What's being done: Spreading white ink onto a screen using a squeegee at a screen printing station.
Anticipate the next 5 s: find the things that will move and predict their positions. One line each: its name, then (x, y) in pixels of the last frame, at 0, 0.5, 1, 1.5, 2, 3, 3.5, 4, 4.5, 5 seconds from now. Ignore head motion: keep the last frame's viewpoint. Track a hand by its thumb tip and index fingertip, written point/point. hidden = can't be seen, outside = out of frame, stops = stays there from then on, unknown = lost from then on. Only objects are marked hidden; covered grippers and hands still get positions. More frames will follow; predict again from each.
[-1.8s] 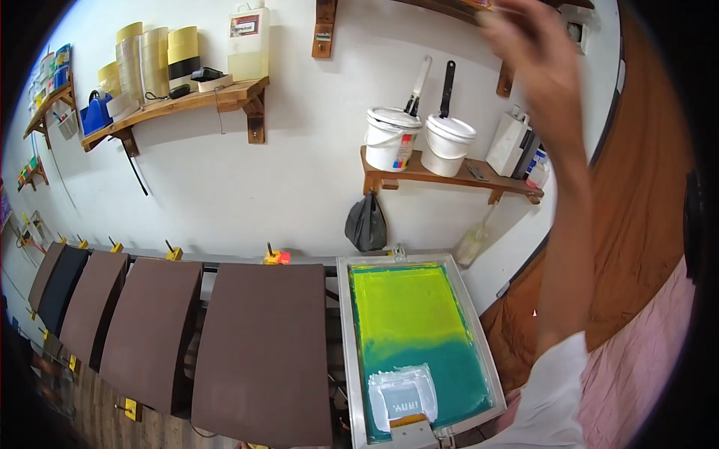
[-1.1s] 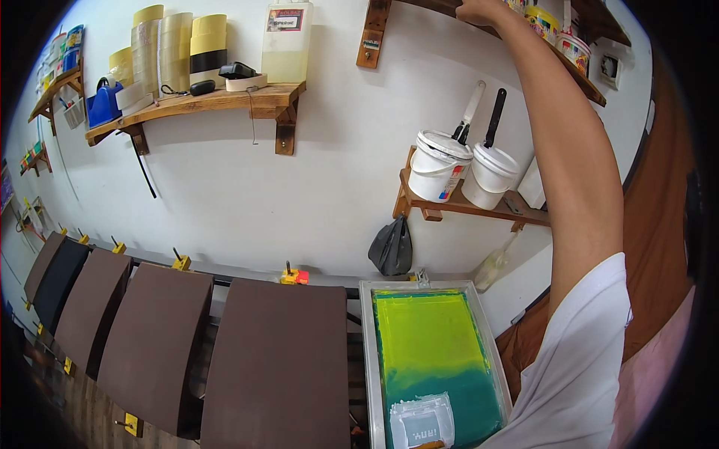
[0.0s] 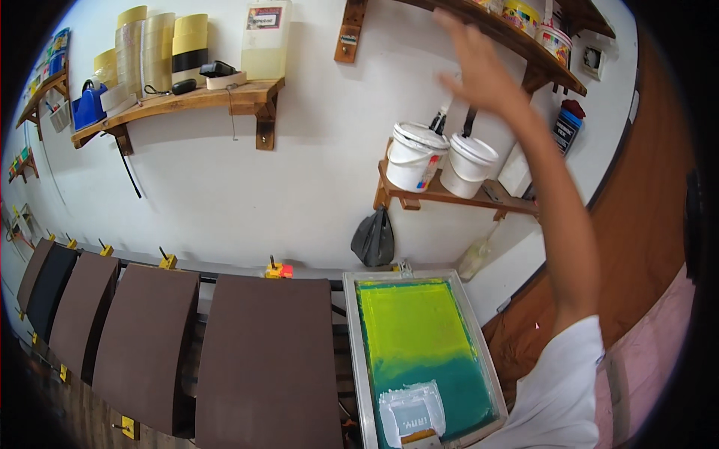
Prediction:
squeegee with aluminium handle: (420, 440) (420, 440) (418, 447) (419, 447) (416, 417) (423, 441) (399, 419) (423, 410) (432, 443) (415, 418)
left hand: outside outside outside outside/(406, 438) (397, 421)/(405, 409) outside/(410, 437) (379, 427)/(385, 415) (405, 417)/(408, 407) outside/(420, 437) (396, 422)/(407, 409)
right hand: (441, 73)/(438, 17) outside/(411, 434) outside/(414, 444) (422, 446)/(416, 437) (421, 413)/(413, 407) (430, 440)/(420, 433) (407, 418)/(397, 412) (431, 408)/(422, 403) (436, 443)/(424, 435) (423, 415)/(411, 405)

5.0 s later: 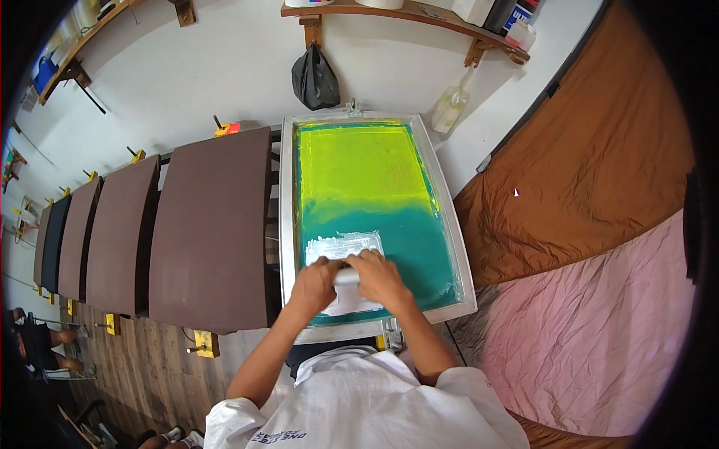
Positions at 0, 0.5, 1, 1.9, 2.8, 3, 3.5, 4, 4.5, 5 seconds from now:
squeegee with aluminium handle: (346, 276) (346, 296) (357, 325) (363, 320) (351, 297) (344, 275) (341, 301) (345, 324) (340, 300) (342, 294)
left hand: (329, 281)/(342, 265) (329, 304)/(339, 288) (337, 338)/(349, 316) (344, 321)/(352, 309) (335, 301)/(341, 288) (328, 280)/(338, 268) (324, 309)/(338, 291) (327, 336)/(342, 311) (319, 316)/(336, 293) (320, 311)/(336, 288)
right hand: (365, 278)/(350, 263) (364, 297)/(352, 285) (375, 334)/(358, 314) (380, 324)/(367, 306) (369, 298)/(361, 288) (364, 277)/(354, 265) (361, 301)/(352, 291) (359, 325)/(350, 311) (351, 302)/(345, 288) (352, 300)/(348, 286)

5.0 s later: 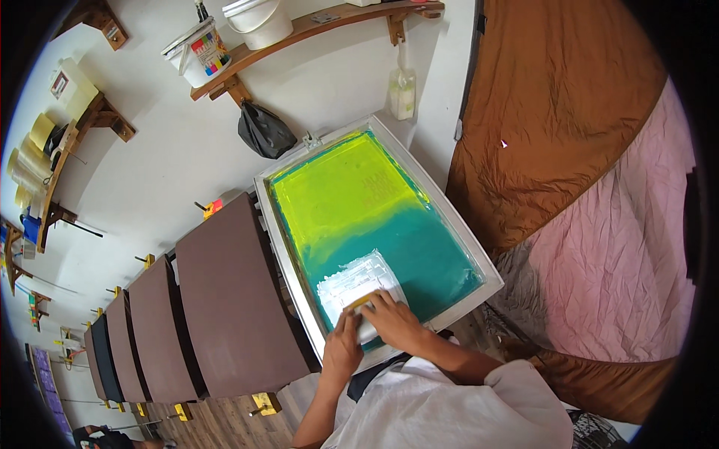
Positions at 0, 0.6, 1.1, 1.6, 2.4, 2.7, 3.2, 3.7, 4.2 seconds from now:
squeegee with aluminium handle: (366, 320) (350, 293) (379, 332) (371, 306) (377, 318) (385, 334) (381, 333) (351, 296) (370, 333)
left hand: (352, 342)/(357, 317) (339, 306)/(345, 288) (366, 346)/(371, 327) (356, 317)/(361, 299) (365, 335)/(367, 314) (367, 350)/(375, 328) (368, 353)/(373, 328) (340, 307)/(348, 291) (356, 346)/(365, 326)
right hand: (377, 321)/(368, 311) (371, 291)/(358, 286) (399, 333)/(382, 321) (388, 299)/(373, 293) (398, 319)/(377, 309) (402, 327)/(383, 320) (401, 333)/(385, 324) (370, 291)/(362, 285) (390, 325)/(379, 321)

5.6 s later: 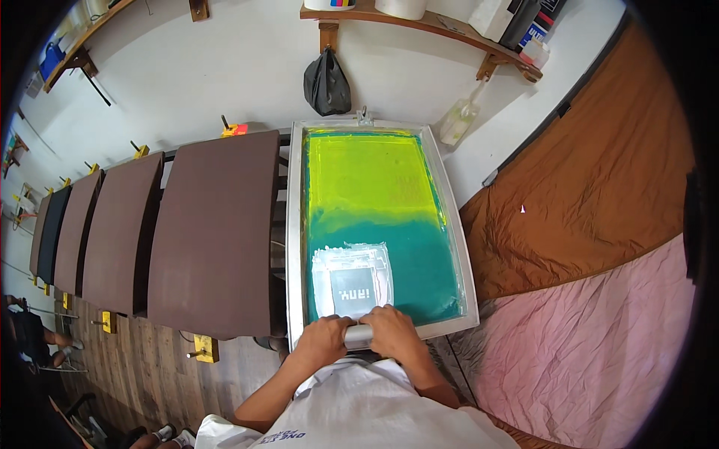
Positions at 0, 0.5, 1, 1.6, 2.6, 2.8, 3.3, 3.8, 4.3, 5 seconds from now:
squeegee with aluminium handle: (358, 335) (352, 313) (342, 274) (352, 331) (346, 276) (347, 306) (343, 271) (352, 301) (354, 326) (362, 325)
left hand: (339, 338)/(350, 324) (334, 329)/(350, 306) (328, 283)/(340, 269) (336, 337)/(347, 320) (330, 286)/(346, 271) (329, 316)/(344, 296) (329, 281)/(341, 267) (337, 310)/(346, 291) (339, 338)/(350, 318) (341, 334)/(351, 316)
right hand: (376, 334)/(363, 321) (369, 320)/(359, 306) (363, 279)/(356, 269) (371, 332)/(362, 322) (365, 282)/(356, 272) (364, 309)/(354, 294) (363, 279)/(357, 270) (368, 304)/(358, 290) (370, 333)/(361, 315) (394, 344)/(408, 318)

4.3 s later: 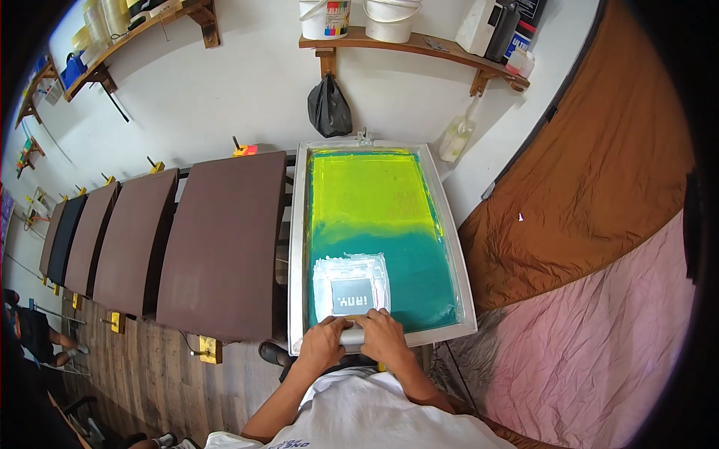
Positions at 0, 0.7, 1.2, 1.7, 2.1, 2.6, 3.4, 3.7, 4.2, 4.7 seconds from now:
left hand: (337, 344)/(348, 324) (340, 340)/(350, 323) (343, 332)/(351, 319) (355, 334)/(349, 319) (348, 339)/(344, 321) (342, 340)/(341, 321) (346, 347)/(350, 325) stops
right hand: (368, 340)/(359, 323) (391, 350)/(404, 325) (407, 355)/(402, 357) (406, 354)/(403, 359) (394, 358)/(396, 362) (389, 364)/(390, 367) (402, 364)/(405, 366) stops

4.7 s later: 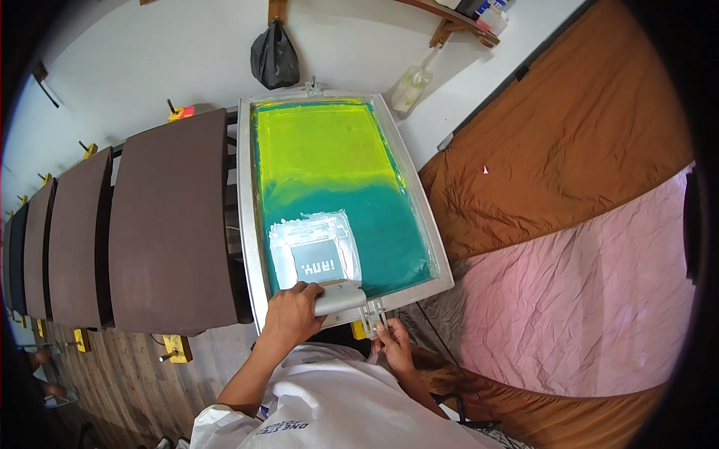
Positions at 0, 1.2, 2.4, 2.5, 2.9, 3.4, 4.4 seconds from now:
squeegee with aluminium handle: (335, 299) (322, 270) (327, 231) (329, 239) (337, 285) (311, 278) (325, 279)
left hand: (320, 314)/(317, 293) (306, 278)/(310, 266) (312, 242)/(315, 232) (312, 249)/(318, 240) (318, 295)/(327, 282) (297, 284)/(312, 260) (305, 289)/(317, 267)
right hand: (379, 326)/(379, 330) (340, 272)/(331, 263) (347, 236)/(336, 227) (349, 244)/(338, 234) (355, 288)/(347, 278) (331, 278)/(324, 264) (347, 285)/(328, 267)

